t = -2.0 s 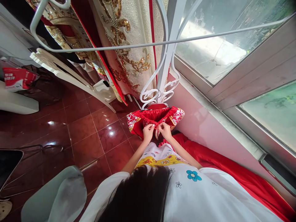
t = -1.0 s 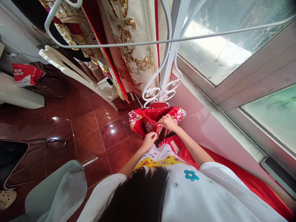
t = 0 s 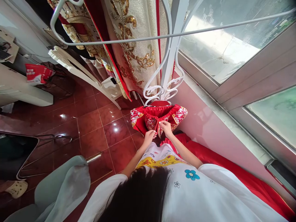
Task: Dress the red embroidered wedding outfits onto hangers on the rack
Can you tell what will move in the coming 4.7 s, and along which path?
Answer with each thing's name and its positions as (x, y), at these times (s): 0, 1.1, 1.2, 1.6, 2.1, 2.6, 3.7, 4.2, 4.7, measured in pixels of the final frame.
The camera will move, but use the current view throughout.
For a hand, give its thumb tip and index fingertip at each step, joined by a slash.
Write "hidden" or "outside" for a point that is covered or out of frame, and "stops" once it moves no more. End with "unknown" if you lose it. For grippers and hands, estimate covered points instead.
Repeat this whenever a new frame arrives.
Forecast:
red embroidered skirt: (158, 119) (160, 118) (160, 118) (160, 117) (161, 118) (160, 116) (164, 122) (161, 132) (161, 126)
white wire hanger: (169, 35) (169, 35) (169, 35) (169, 35) (169, 35) (169, 35) (169, 35) (157, 5) (181, 15)
left hand: (156, 130)/(156, 134) (161, 123)/(162, 125) (162, 122)/(163, 124) (162, 123)/(161, 123) (160, 120)/(160, 120) (158, 126)/(160, 121) (144, 114)/(147, 113) outside/(81, 7) (150, 106)/(152, 107)
right hand: (159, 122)/(159, 124) (164, 123)/(164, 124) (163, 122)/(163, 124) (162, 119)/(163, 123) (167, 138)/(167, 138) (165, 131)/(163, 128) unknown

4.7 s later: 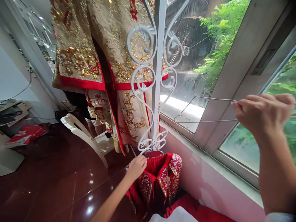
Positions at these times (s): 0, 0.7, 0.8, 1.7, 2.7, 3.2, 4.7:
red embroidered skirt: (156, 180) (156, 176) (154, 176) (154, 175) (156, 176) (150, 181) (141, 150)
dark red hanger with black ends: (154, 154) (154, 154) (154, 154) (154, 154) (154, 154) (153, 154) (145, 94)
white wire hanger: (156, 110) (176, 118) stops
left hand: (144, 158)/(147, 159) (154, 186)/(151, 184) (154, 187)/(152, 186) (154, 190)/(152, 191) (142, 183)/(138, 184) (132, 168)/(131, 166) (108, 119)/(97, 115)

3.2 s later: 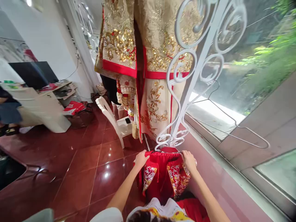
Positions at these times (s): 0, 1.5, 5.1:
red embroidered skirt: (163, 174) (173, 146) (167, 161)
dark red hanger with black ends: (169, 150) (178, 86) (175, 87)
left hand: (147, 156)/(146, 154) (138, 107)/(128, 101) (113, 80)/(111, 85)
right hand: (182, 156)/(181, 155) (197, 114)/(216, 101) (217, 102)/(213, 107)

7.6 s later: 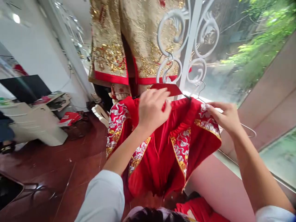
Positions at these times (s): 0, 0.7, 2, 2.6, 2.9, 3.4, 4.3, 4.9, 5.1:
red embroidered skirt: (160, 142) (158, 145) (162, 143) (151, 150) (158, 146) (161, 136) (157, 129) (154, 127) (153, 125)
left hand: (168, 101)/(169, 94) (115, 84)/(117, 88) (137, 131)/(136, 131) (109, 106)/(104, 110) (149, 137)/(134, 130) (146, 143)/(145, 143) (136, 142)/(137, 144) (136, 146)/(136, 144) (153, 160)/(143, 159)
right hand: (205, 105)/(202, 106) (175, 91)/(172, 84) (191, 108)/(200, 97) (189, 108)/(186, 104) (176, 128)/(193, 115) (186, 138)/(183, 139) (163, 157)/(160, 153) (157, 201)/(163, 207) (157, 199)/(155, 198)

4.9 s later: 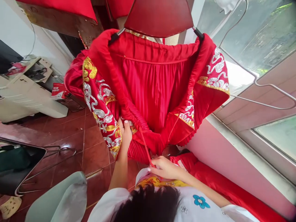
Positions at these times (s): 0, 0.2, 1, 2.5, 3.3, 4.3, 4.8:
left hand: (126, 121)/(127, 118) (148, 134)/(136, 133) (159, 141)/(157, 139) (160, 140)/(160, 142) (158, 139)/(159, 141) unknown
right hand: (150, 169)/(156, 172) (152, 162)/(151, 161) (162, 135)/(161, 137) (163, 137)/(163, 139) (160, 136)/(162, 138) (162, 135)/(163, 138) (163, 130)/(165, 134)

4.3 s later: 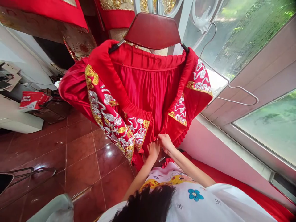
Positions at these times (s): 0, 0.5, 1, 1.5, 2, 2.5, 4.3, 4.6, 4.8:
red embroidered skirt: (141, 104) (140, 101) (143, 105) (143, 105) (142, 101) (144, 102) (150, 105) stops
right hand: (158, 137)/(159, 139) (159, 131)/(162, 135) (162, 121)/(161, 128) (155, 117)/(156, 118) (159, 130)/(157, 132) (162, 135)/(162, 141) (189, 125)/(184, 123) (174, 130)/(171, 132) (176, 130)/(172, 125)

